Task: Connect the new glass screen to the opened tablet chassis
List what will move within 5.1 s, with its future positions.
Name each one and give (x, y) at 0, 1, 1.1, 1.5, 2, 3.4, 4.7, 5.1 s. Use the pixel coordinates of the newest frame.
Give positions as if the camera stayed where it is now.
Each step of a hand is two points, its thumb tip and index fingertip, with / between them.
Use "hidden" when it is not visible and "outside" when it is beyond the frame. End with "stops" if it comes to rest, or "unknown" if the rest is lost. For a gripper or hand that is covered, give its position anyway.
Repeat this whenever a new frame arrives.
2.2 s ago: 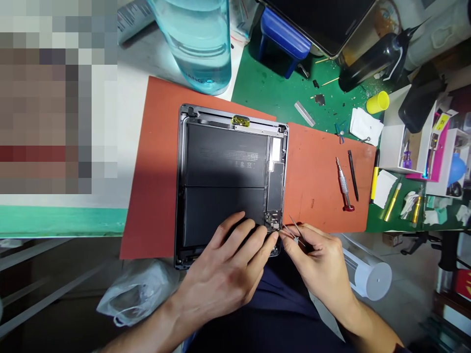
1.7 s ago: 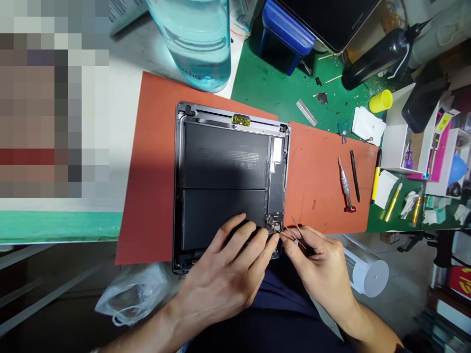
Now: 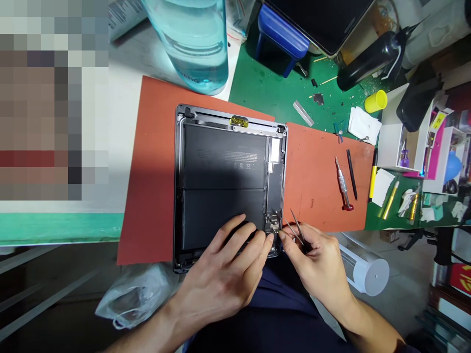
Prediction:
metal tweezers: (299, 235) (303, 252) (305, 254) (307, 268) (292, 241) (291, 241) (295, 253) (291, 241)
small black flex cable: (277, 233) (272, 249) (273, 251) (271, 254) (265, 249) (268, 248) stops
left hand: (256, 256)/(274, 238) (244, 273)/(263, 259) (243, 273)/(264, 259) (258, 258)/(267, 254) (255, 259)/(263, 265) (258, 267)/(270, 264) (259, 255)/(266, 246) (257, 267)/(267, 261)
right hand: (284, 233)/(282, 245) (286, 247)/(284, 257) (287, 251)/(286, 261) (287, 263)/(281, 267) (272, 244)/(280, 253) (272, 244)/(281, 256) (291, 266)/(289, 269) (278, 246)/(283, 263)

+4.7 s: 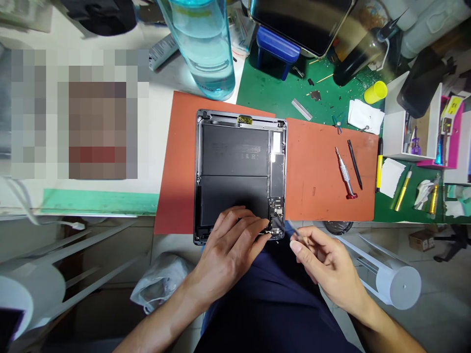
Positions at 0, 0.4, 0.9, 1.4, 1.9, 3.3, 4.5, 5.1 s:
metal tweezers: (297, 233) (293, 222) (288, 218) (286, 216) (289, 215) (303, 214) (285, 239) (293, 220)
small black flex cable: (272, 229) (272, 230) (271, 228) (270, 227) (271, 228) (278, 221) (276, 226) (273, 229)
left hand: (264, 234)/(268, 223) (261, 241)/(269, 236) (259, 241)/(271, 234) (261, 241)/(271, 235) (259, 239)/(270, 236) (273, 218)/(274, 223) (267, 221)/(271, 223) (254, 228)/(255, 234)
right hand: (292, 243)/(291, 249) (280, 225)/(286, 243) (277, 218)/(279, 232) (276, 216)/(276, 227) (276, 215)/(281, 230) (287, 215)/(286, 227) (291, 250)/(284, 247) (285, 225)/(285, 228)

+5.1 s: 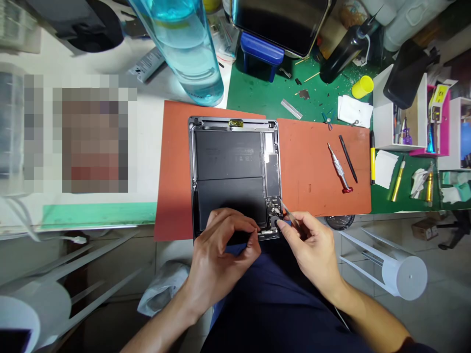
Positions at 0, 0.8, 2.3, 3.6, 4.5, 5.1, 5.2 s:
left hand: (252, 229)/(253, 234) (252, 233)/(273, 222) (248, 236)/(270, 226) (243, 238)/(269, 230) (245, 239)/(271, 230) stops
right hand: (283, 223)/(284, 227) (279, 219)/(284, 227) (277, 219)/(283, 227) (277, 224)/(281, 228) (275, 227)/(279, 236) (275, 221)/(279, 228) (274, 220)/(279, 228)

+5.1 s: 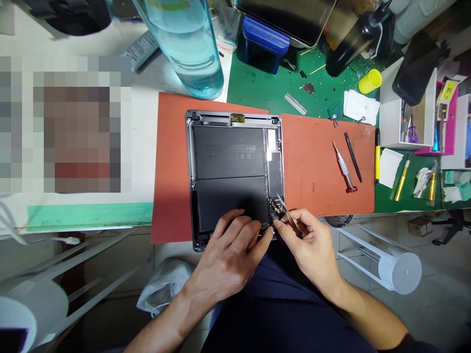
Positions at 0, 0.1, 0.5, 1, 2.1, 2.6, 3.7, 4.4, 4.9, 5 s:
metal tweezers: (290, 219) (290, 218) (293, 219) (305, 235) (285, 237) (284, 234) (282, 231) (282, 239) (281, 242) (280, 242)
left hand: (250, 239)/(276, 230) (249, 239)/(275, 231) (249, 238)/(276, 229) (256, 236)/(281, 219) (270, 225)/(279, 225) (257, 222)/(269, 214) (261, 229)/(279, 219) (262, 232)/(273, 223) stops
right hand: (277, 222)/(282, 229) (277, 221)/(282, 229) (283, 221)/(286, 226) (301, 243)/(293, 246) (288, 248)/(281, 252) (287, 245)/(280, 254) (286, 242)/(281, 257) (286, 251)/(279, 257) (283, 254)/(275, 252) (282, 254)/(275, 252)

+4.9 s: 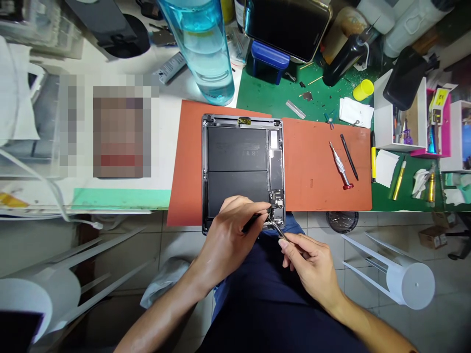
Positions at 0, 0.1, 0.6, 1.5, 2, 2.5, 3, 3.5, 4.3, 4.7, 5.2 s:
metal tweezers: (280, 232) (279, 232) (279, 232) (277, 233) (275, 235) (273, 233) (280, 241) (280, 231) (286, 214) (286, 214) (292, 208)
left hand: (265, 215)/(271, 209) (264, 216)/(271, 209) (264, 215)/(270, 210) (260, 216)/(270, 203) (260, 217)/(263, 225) (258, 218)/(263, 228) (258, 220)/(262, 229) (254, 226)/(264, 223) (260, 223)/(267, 221) (262, 229)/(267, 220) (266, 225)/(270, 220)
right hand: (282, 243)/(275, 242) (281, 242)/(274, 242) (281, 240)/(274, 238) (284, 244)/(276, 238) (283, 246)/(274, 238) (282, 246)/(274, 236) (292, 252)/(284, 243) (287, 238)/(283, 249) (277, 219)/(269, 210) (273, 218)/(268, 212) (273, 213)/(273, 216)

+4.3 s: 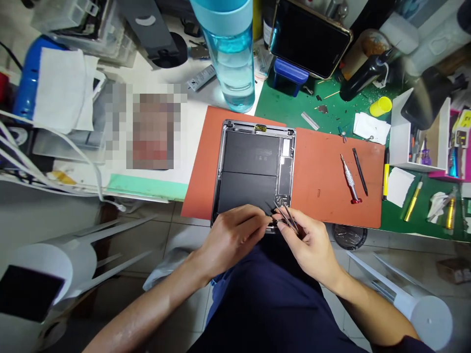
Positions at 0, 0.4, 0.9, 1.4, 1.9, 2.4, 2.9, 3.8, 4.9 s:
metal tweezers: (290, 220) (290, 220) (296, 215) (296, 212) (296, 213) (296, 219) (296, 217) (300, 214) (299, 213)
left hand: (264, 225)/(271, 225) (266, 232)/(271, 223) (270, 228)/(274, 224) (269, 226)/(274, 225) (269, 228)/(274, 230) (271, 225)/(275, 228) (270, 226)/(273, 229) (271, 221)/(276, 225) (271, 237)/(277, 228)
right hand: (281, 224)/(274, 214) (277, 222)/(273, 216) (278, 217)/(278, 220) (278, 216)/(277, 221) (279, 217)/(278, 224) (280, 222)/(280, 231) (280, 219)/(281, 231) (286, 221)/(286, 228) (284, 221)/(284, 228)

